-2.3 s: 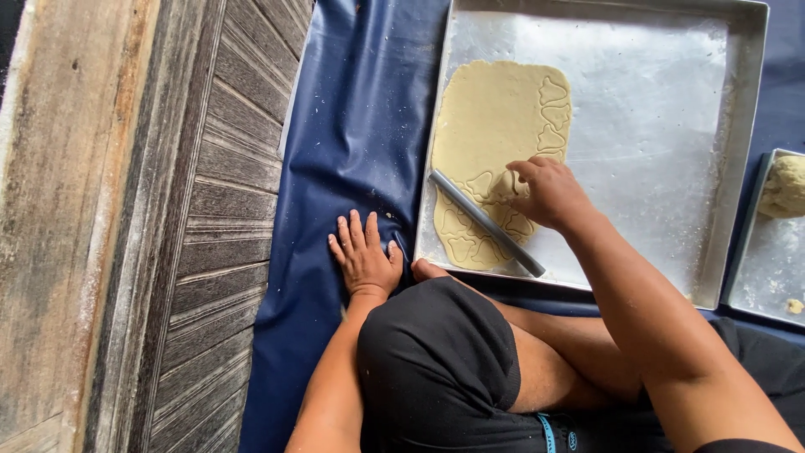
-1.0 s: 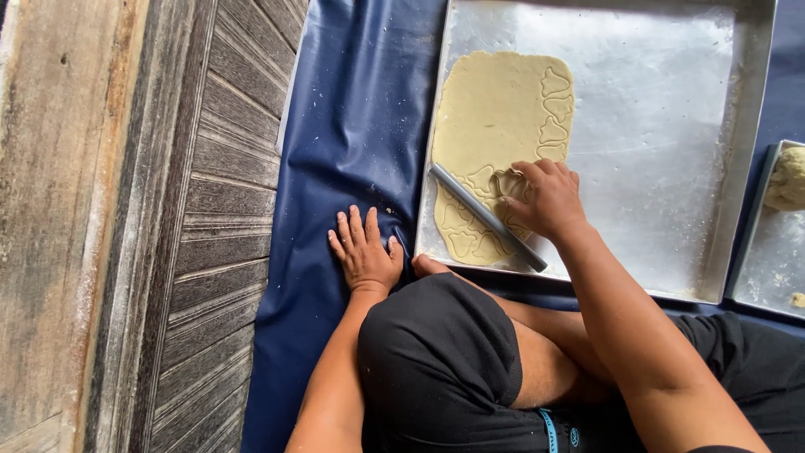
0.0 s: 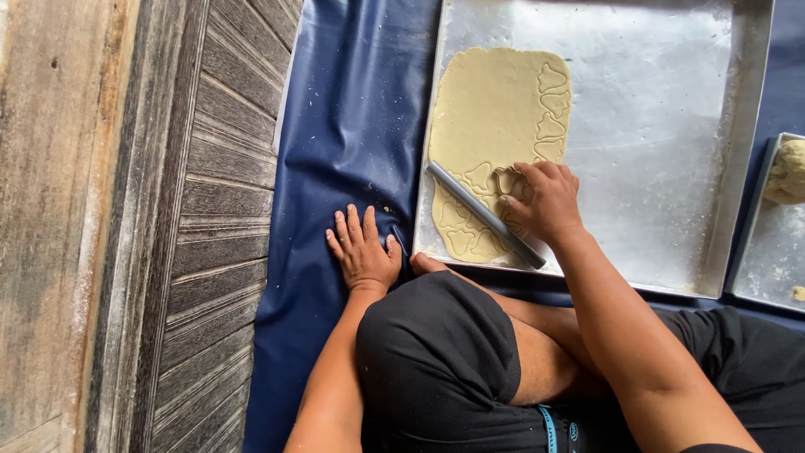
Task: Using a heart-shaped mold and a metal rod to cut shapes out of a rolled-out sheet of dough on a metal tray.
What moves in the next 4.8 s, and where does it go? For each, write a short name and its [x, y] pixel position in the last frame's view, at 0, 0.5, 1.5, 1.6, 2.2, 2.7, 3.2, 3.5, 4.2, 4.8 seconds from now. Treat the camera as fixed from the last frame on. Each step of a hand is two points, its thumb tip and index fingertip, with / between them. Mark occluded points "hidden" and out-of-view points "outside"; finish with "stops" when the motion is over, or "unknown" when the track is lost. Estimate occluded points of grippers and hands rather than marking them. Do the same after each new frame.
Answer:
metal cookie cutter: [508, 182] [510, 182] [535, 180] [539, 177] [515, 187] stops
right hand: [504, 202]/[514, 165] [505, 200]/[515, 167] [525, 196]/[526, 164] [537, 195]/[537, 161] [521, 208]/[525, 165] [521, 207]/[520, 174] [522, 205]/[519, 170] [543, 198]/[532, 162] [520, 203]/[514, 172] [536, 205]/[526, 152]

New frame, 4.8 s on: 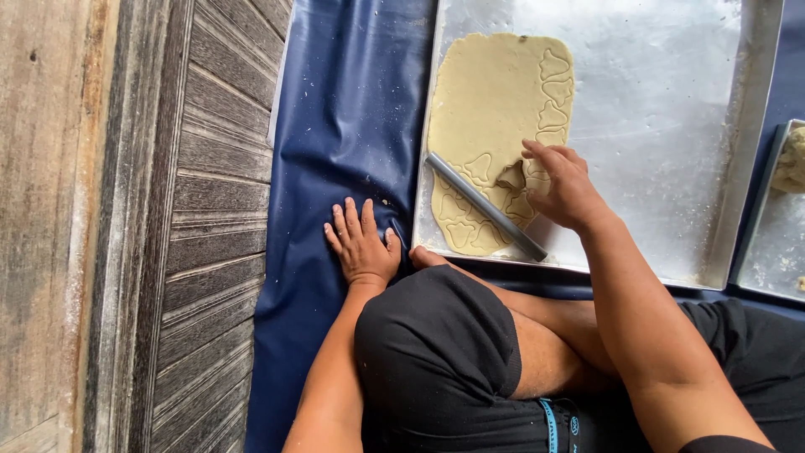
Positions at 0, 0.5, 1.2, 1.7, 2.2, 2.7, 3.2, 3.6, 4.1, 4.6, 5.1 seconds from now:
right hand: [535, 197]/[525, 143] [523, 195]/[520, 146] [520, 195]/[522, 147] [534, 192]/[531, 148] [520, 195]/[517, 158] [539, 187]/[532, 150] [521, 189]/[514, 162] [519, 193]/[513, 161] [535, 191]/[528, 153] [521, 191]/[510, 161] [473, 217]/[501, 167]

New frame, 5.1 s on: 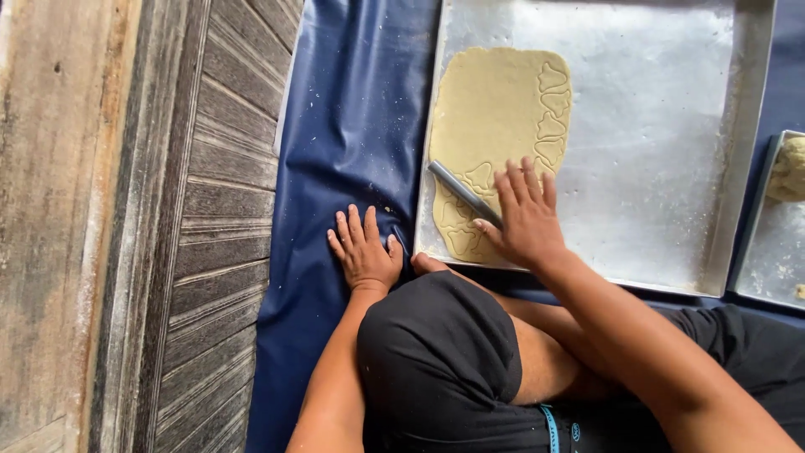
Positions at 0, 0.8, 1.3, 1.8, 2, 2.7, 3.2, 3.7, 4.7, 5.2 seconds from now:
metal cookie cutter: [510, 182] [510, 182] [510, 182] [510, 182] [510, 182] [510, 182] [510, 182] [510, 182] [540, 167] [500, 151]
gray metal rod: [484, 213] [516, 188] [510, 175] [505, 206] [503, 225] [508, 178] [513, 128] [573, 142] stops
right hand: [475, 223]/[501, 174] [510, 194]/[494, 175] [468, 187]/[500, 145] [466, 258]/[495, 200] [496, 260]/[506, 221] [468, 216]/[503, 167] [508, 114]/[511, 100] [560, 172]/[580, 139] [534, 183]/[548, 153] [513, 165]/[508, 127]

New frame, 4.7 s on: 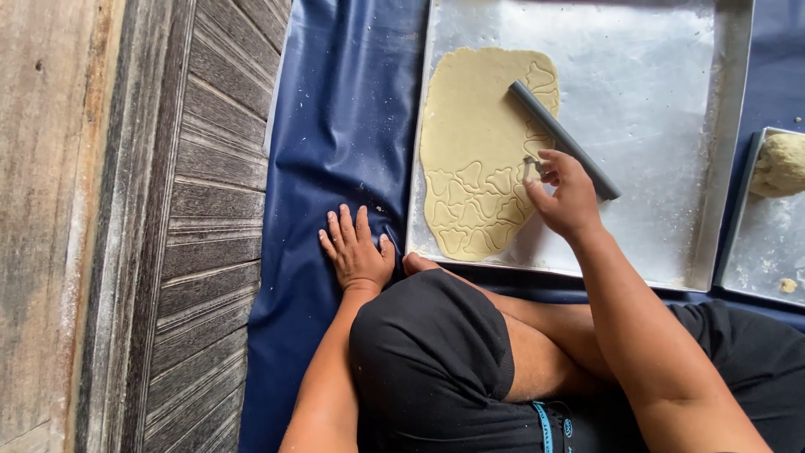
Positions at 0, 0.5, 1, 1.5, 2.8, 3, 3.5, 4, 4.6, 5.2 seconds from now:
metal cookie cutter: [533, 169] [494, 153] [499, 158] [502, 158] [513, 158] [510, 152] [504, 156] [503, 155] [502, 158] [515, 152]
right hand: [528, 185]/[541, 155] [507, 167]/[502, 129] [494, 179]/[507, 140] [515, 184]/[535, 153] [513, 180]/[523, 141] [510, 179]/[523, 156] [517, 172]/[510, 140] [515, 172]/[509, 163] [516, 171]/[516, 159] [519, 168]/[534, 139]

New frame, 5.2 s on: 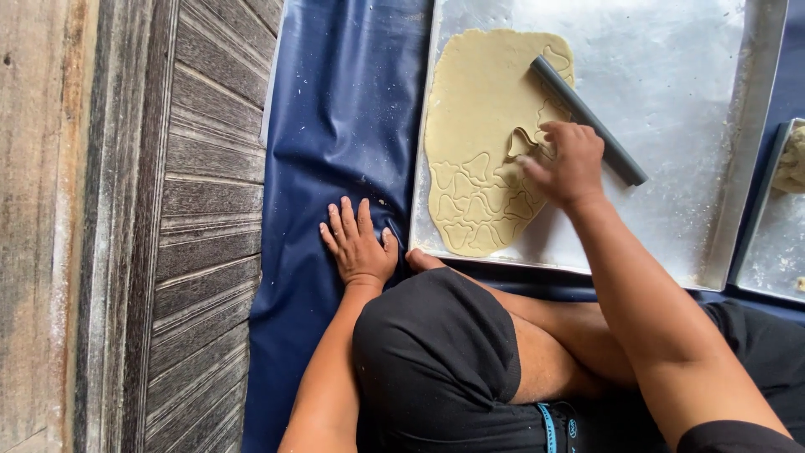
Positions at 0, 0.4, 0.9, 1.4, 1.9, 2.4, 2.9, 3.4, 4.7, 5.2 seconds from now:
gray metal rod: [589, 120] [589, 120] [589, 120] [576, 131] [577, 129] [577, 129] [577, 129] [567, 125] [529, 132] [523, 179]
right hand: [525, 161]/[541, 131] [507, 158]/[543, 123] [522, 150]/[559, 119] [563, 138]/[572, 114] [515, 166]/[528, 126] [511, 160]/[526, 132] [542, 147]/[553, 124] [553, 136]/[553, 117] [472, 151]/[512, 96] [475, 230]/[508, 173]

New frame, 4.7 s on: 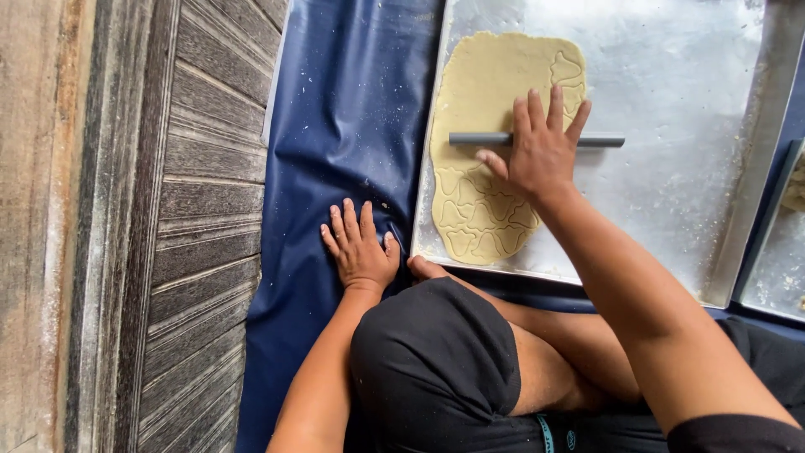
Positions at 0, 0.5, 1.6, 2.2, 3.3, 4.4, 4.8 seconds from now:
metal cookie cutter: [524, 155] [524, 155] [525, 143] [605, 134] [525, 150] [508, 147] [502, 151]
gray metal rod: [537, 140] [530, 189] [533, 199] stops
right hand: [478, 158]/[521, 102] [479, 240]/[514, 182] [537, 159]/[534, 153] [605, 150]/[604, 144] [532, 168]/[531, 137] [521, 158]/[525, 125] [510, 173]/[505, 131]

